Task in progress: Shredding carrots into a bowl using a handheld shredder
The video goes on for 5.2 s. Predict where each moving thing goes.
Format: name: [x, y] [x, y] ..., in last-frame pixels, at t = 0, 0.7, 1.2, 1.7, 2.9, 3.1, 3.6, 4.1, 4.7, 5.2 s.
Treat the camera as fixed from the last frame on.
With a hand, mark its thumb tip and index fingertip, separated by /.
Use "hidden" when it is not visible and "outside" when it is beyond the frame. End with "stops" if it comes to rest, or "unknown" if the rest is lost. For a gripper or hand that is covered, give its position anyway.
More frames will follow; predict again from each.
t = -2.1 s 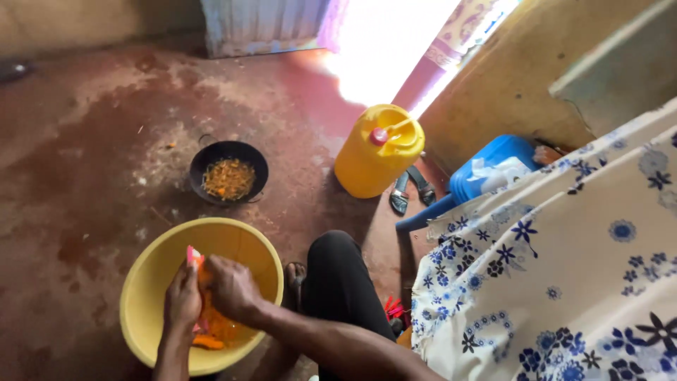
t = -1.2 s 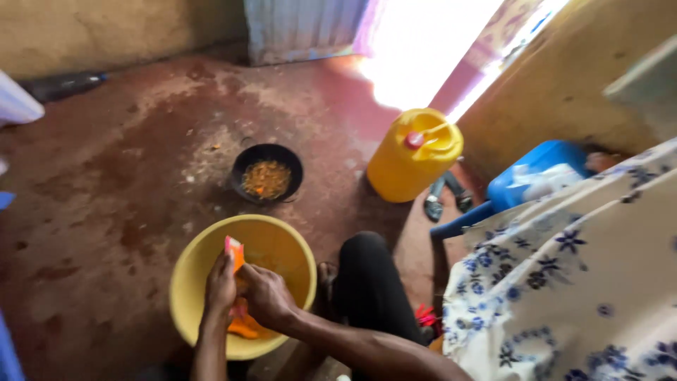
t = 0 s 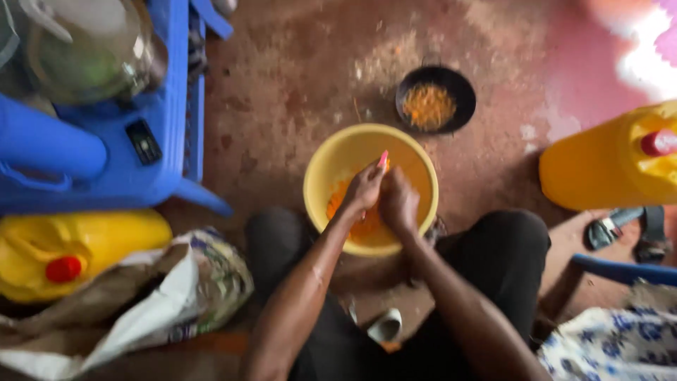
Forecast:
left hand: [387, 166]/[388, 160] [382, 170]/[386, 167] [383, 173]/[386, 167] [382, 169]/[385, 164] [379, 160]/[384, 155] [375, 156]/[380, 151] [376, 156]/[381, 150] [376, 154]/[379, 148] [378, 157]/[381, 148] [380, 160]/[383, 155]
right hand: [384, 190]/[387, 188] [385, 190]/[387, 184] [383, 188]/[385, 182] [375, 203]/[378, 197] [393, 171]/[393, 176] [379, 180]/[389, 165] [383, 178]/[393, 166] [380, 182]/[391, 167] [385, 189]/[389, 183] [382, 193]/[386, 188]

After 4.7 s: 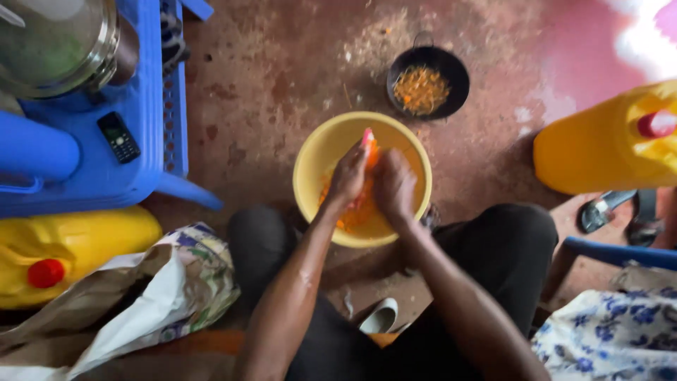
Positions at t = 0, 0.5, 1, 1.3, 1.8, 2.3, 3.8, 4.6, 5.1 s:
right hand: [375, 175]/[378, 169] [371, 180]/[375, 175] [372, 180]/[374, 183] [371, 180]/[373, 180] [365, 186]/[369, 186] [378, 176]/[376, 175] [380, 166]/[388, 148] [370, 169]/[372, 168] [377, 167]/[377, 163]

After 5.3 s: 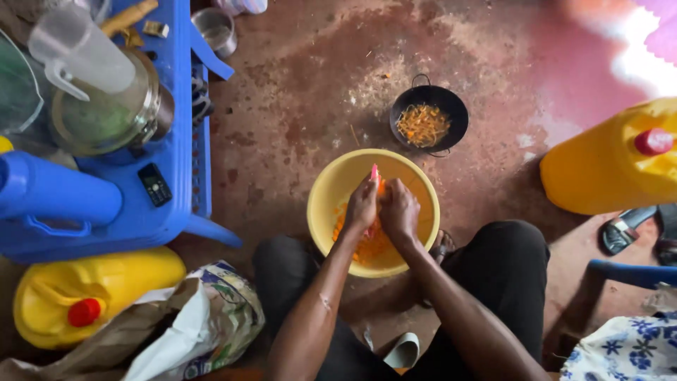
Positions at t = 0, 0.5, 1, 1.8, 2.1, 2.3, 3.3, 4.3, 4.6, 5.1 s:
left hand: [374, 176]/[375, 168] [375, 176]/[376, 168] [376, 178]/[378, 173] [382, 181]/[385, 177] [382, 181]/[385, 180] [382, 183]/[386, 179] [370, 173]/[377, 167] stops
right hand: [383, 200]/[382, 196] [385, 194]/[386, 197] [385, 196]/[387, 198] [389, 196]/[392, 198] [388, 194]/[388, 199] [386, 202]/[389, 205] [384, 195]/[390, 182] [382, 193]/[386, 192] [379, 198]/[379, 202] [382, 196]/[384, 196]

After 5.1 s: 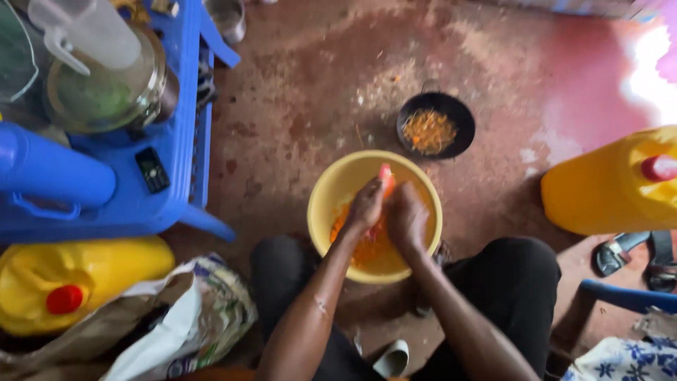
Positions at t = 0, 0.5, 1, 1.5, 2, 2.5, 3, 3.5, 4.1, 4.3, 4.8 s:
right hand: [390, 201]/[393, 201] [385, 205]/[385, 207] [391, 196]/[391, 199] [393, 202]/[395, 204] [386, 208]/[387, 209] [381, 209]/[383, 206] [388, 207]/[386, 209] [389, 194]/[394, 183] [383, 201]/[388, 197] [390, 196]/[392, 200] [382, 203]/[384, 207]

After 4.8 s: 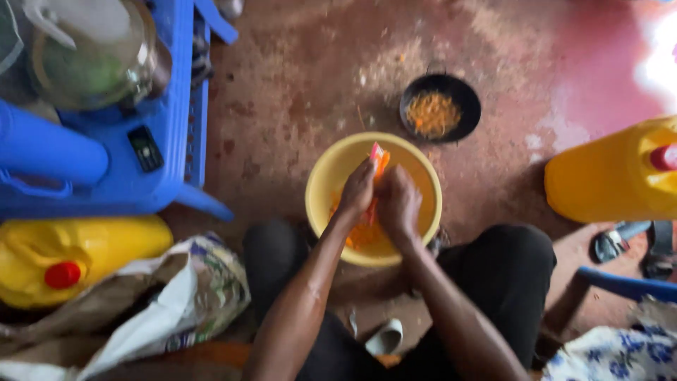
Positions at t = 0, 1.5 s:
left hand: [374, 160]/[379, 154] [378, 167]/[389, 171]

